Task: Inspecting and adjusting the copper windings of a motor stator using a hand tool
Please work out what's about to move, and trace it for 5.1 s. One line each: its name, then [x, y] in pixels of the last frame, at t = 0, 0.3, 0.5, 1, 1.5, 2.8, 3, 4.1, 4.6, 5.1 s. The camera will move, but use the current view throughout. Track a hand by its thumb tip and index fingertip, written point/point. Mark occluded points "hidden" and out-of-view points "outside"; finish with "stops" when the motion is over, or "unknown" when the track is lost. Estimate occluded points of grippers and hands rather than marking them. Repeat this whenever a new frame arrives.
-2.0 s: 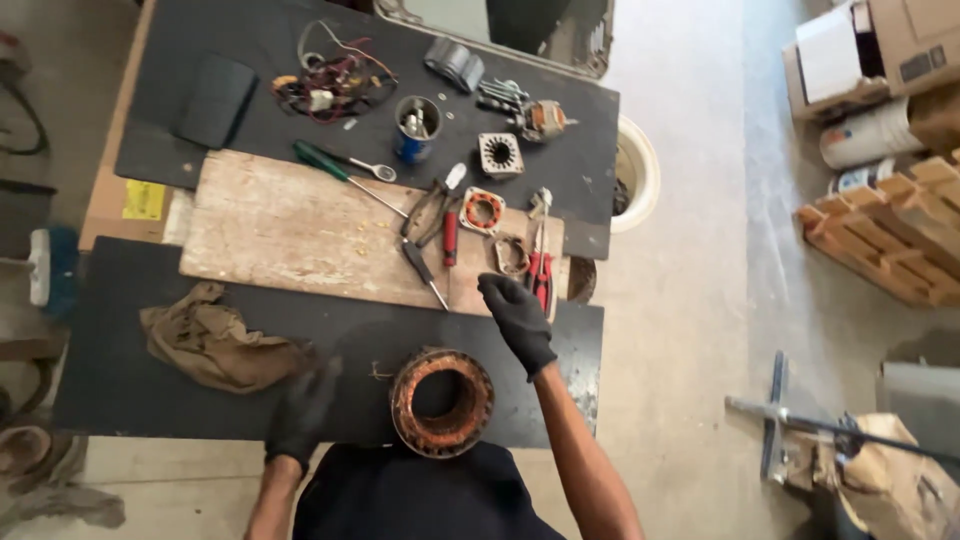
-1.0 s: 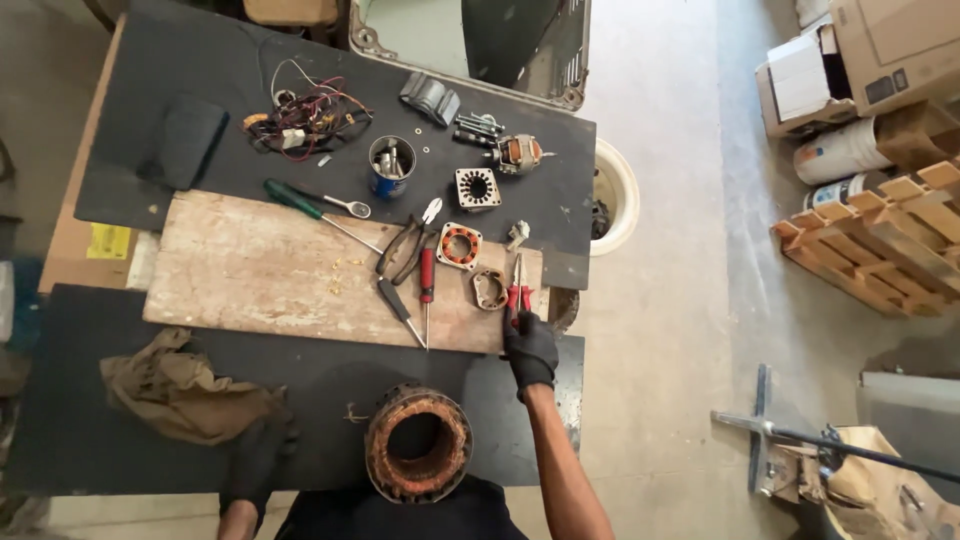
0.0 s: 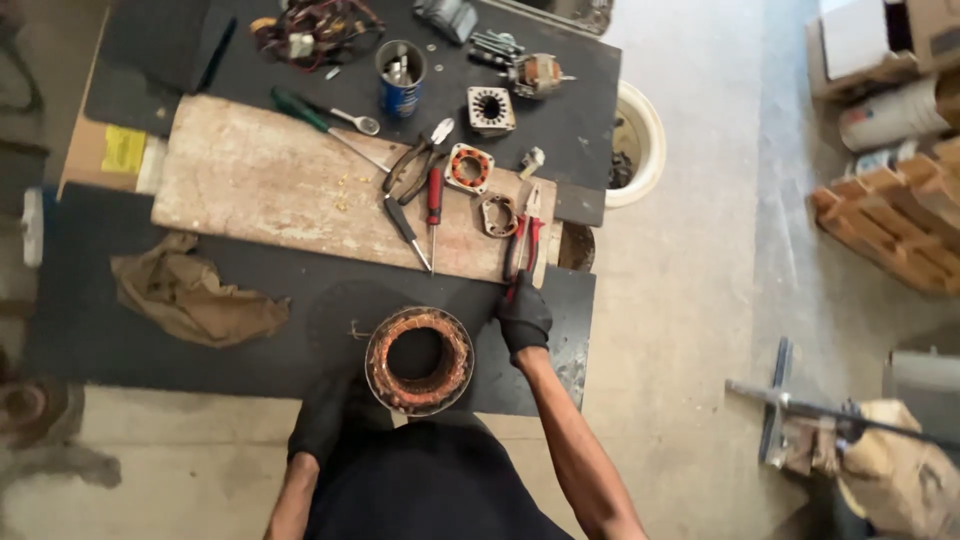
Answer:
large motor stator with copper windings: [418, 360] [418, 360] [418, 360] [423, 359] [422, 354] [424, 359] [424, 360] [470, 327] [476, 329] [474, 341]
red-handled flat screwdriver: [522, 279] [528, 340] [514, 401] [462, 422] [451, 384] [470, 409] [504, 391] [516, 370] [521, 380] [505, 399]
left hand: [348, 374]/[353, 365] [336, 334]/[349, 339] [367, 328]/[366, 319] [412, 308]/[405, 302] [411, 305]/[404, 299] [407, 349]/[402, 307] [402, 393]/[400, 325] [473, 334]/[472, 266] [487, 337]/[481, 269] [462, 314]/[460, 283]
right hand: [504, 298]/[512, 283] [520, 362]/[523, 351] [511, 422]/[524, 400] [462, 464]/[474, 426] [440, 421]/[453, 387] [458, 448]/[483, 420] [483, 407]/[489, 401] [509, 384]/[518, 374] [508, 395]/[515, 386] [499, 421]/[506, 401]

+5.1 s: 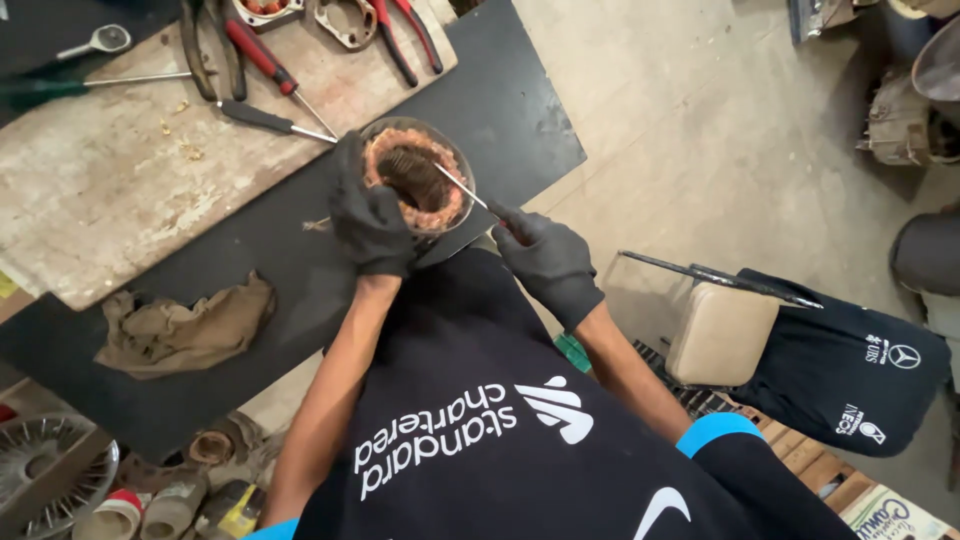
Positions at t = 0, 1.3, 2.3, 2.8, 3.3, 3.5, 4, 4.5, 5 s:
large motor stator with copper windings: [411, 181] [421, 167] [423, 167] [381, 185] [365, 215] stops
red-handled flat screwdriver: [485, 207] [488, 194] [484, 201] [527, 207] [495, 234] [478, 250] [467, 253] [470, 277] [461, 280]
left hand: [378, 165]/[351, 134] [393, 163]/[370, 108] [405, 154]/[379, 113] [329, 172]/[334, 142] [308, 210]/[283, 177] [313, 212]/[291, 181] [315, 225]/[289, 194] [312, 229]/[292, 202] [315, 239]/[298, 221]
right hand: [494, 230]/[490, 205] [498, 200]/[482, 196] [493, 215]/[498, 195] [538, 234]/[541, 211] [508, 262]/[506, 237] [496, 279]/[490, 250] [475, 266]/[465, 248] [482, 305]/[479, 277] [491, 299]/[471, 270]

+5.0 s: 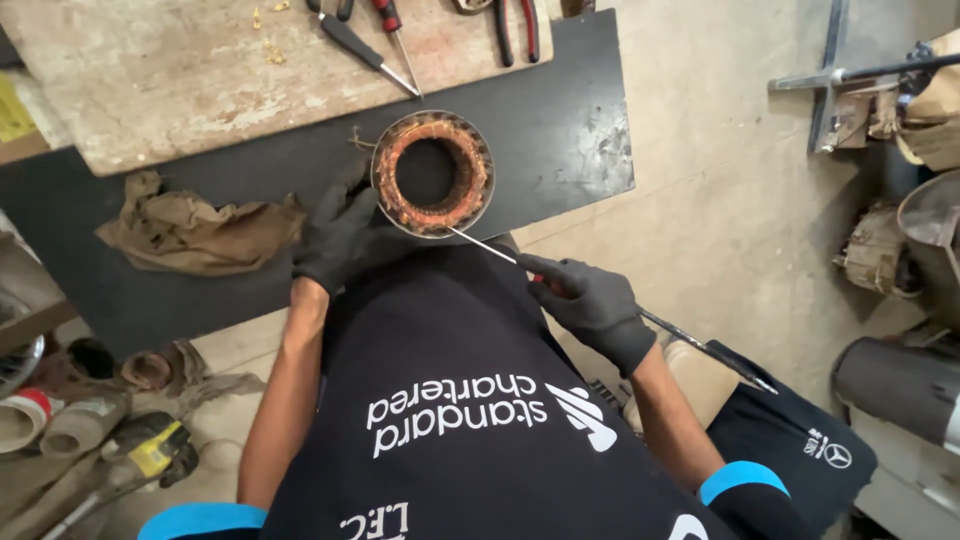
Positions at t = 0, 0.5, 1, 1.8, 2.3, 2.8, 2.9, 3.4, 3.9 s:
red-handled flat screwdriver: [513, 261] [505, 267] [504, 260] [512, 241] [513, 223] [515, 219] [508, 215] [507, 209] [510, 220]
left hand: [380, 179]/[366, 157] [385, 183]/[369, 160] [382, 188]/[370, 167] [382, 192]/[365, 175] [401, 143]/[380, 137] [412, 94]/[400, 123] [408, 87]/[397, 118] [405, 90]/[400, 111] [378, 82]/[399, 105]
right hand: [538, 287]/[525, 254] [526, 300]/[514, 264] [523, 286]/[522, 268] [532, 245]/[524, 239] [526, 241]/[527, 221] [529, 225]/[537, 217] [533, 227]/[539, 218] [525, 218]/[524, 207] [520, 230]/[520, 219]

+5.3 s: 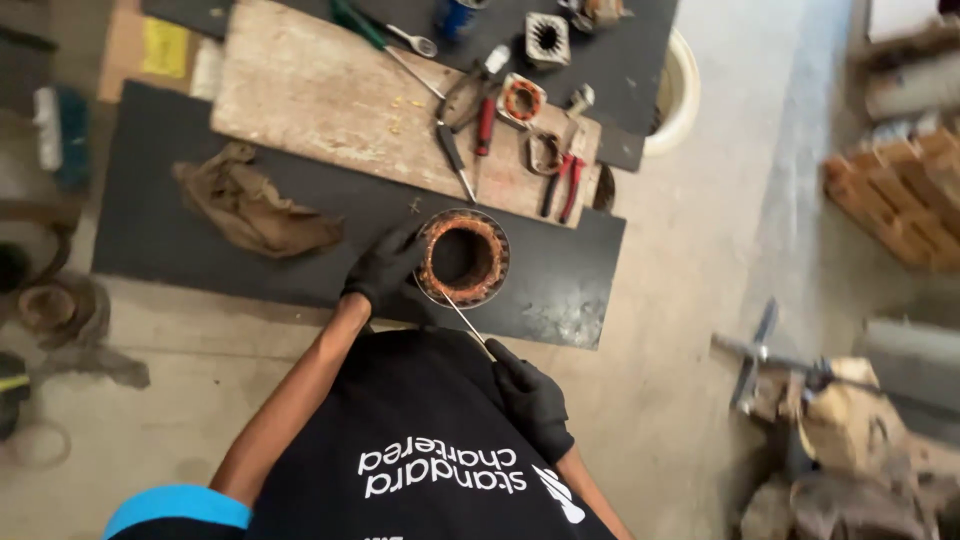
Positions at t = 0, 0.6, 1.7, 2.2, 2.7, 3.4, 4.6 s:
large motor stator with copper windings: [461, 258] [455, 256] [450, 256] [461, 256] [460, 257] [440, 253] [433, 253]
red-handled flat screwdriver: [485, 345] [497, 324] [523, 324] [521, 353] stops
left hand: [440, 239]/[433, 232] [428, 235]/[427, 216] [446, 298]/[431, 288] [447, 309]/[434, 296] [449, 305]/[445, 286] [446, 272]/[439, 268] [448, 265]/[438, 261]
right hand: [495, 379]/[490, 347] [507, 328]/[503, 330] [529, 332]/[528, 333] [525, 362]/[522, 363] stops

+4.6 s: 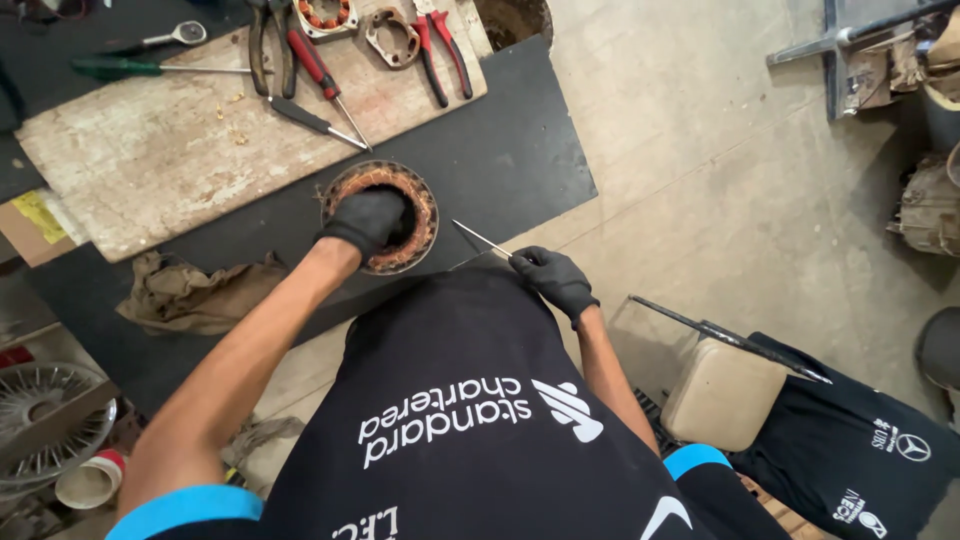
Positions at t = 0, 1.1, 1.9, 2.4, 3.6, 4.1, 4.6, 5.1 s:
large motor stator with copper windings: [379, 216] [380, 220] [386, 216] [380, 216] [387, 216] [379, 209] [387, 214] [335, 231]
red-handled flat screwdriver: [507, 253] [443, 239] [423, 272] [454, 284] [480, 261] [502, 239] [537, 206] [525, 192]
left hand: [400, 217]/[391, 220] [340, 235]/[328, 208] [329, 236]/[319, 208] [351, 234]/[338, 205] [337, 240]/[341, 229] [400, 258]/[390, 233] [446, 240]/[434, 248] [352, 221]/[352, 235]
right hand: [511, 260]/[513, 259] [465, 254]/[458, 228] [435, 298]/[441, 271] [470, 308]/[468, 278] [506, 270]/[483, 252] [519, 261]/[514, 240] [545, 227]/[545, 209] [533, 213]/[534, 191]

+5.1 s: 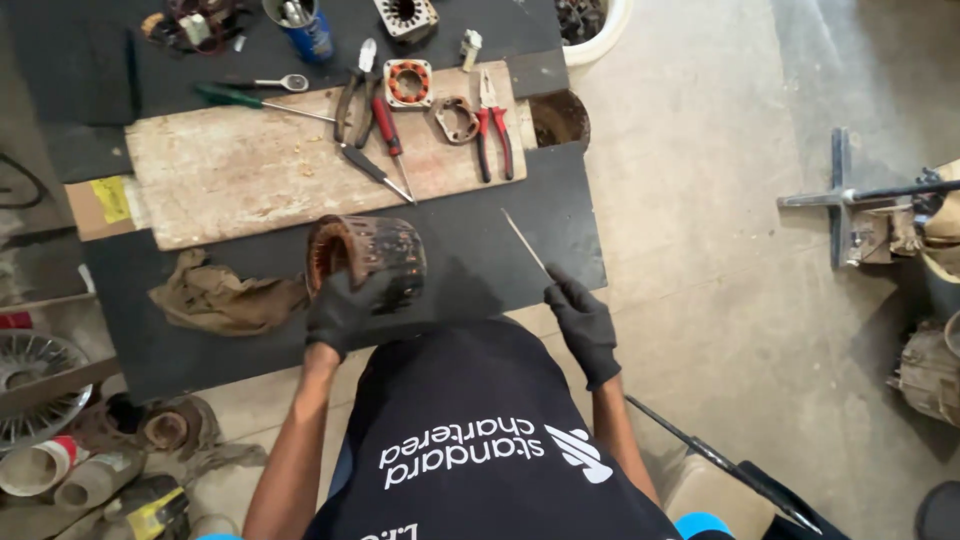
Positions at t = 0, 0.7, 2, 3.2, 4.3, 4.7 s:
large motor stator with copper windings: [367, 264] [300, 278] [254, 314] [232, 312] [256, 317] [248, 316]
red-handled flat screwdriver: [543, 268] [462, 286] [345, 279] [281, 340] [313, 348] [304, 353]
left hand: [386, 259]/[381, 271] [289, 262]/[225, 232] [185, 263]/[204, 257] [173, 260]/[196, 253] [176, 301]/[191, 285] [170, 295]/[198, 285]
right hand: [547, 289]/[551, 270] [463, 300]/[472, 282] [333, 285]/[354, 288] [294, 361]/[293, 335] [328, 398]/[322, 356] [317, 406]/[309, 353]

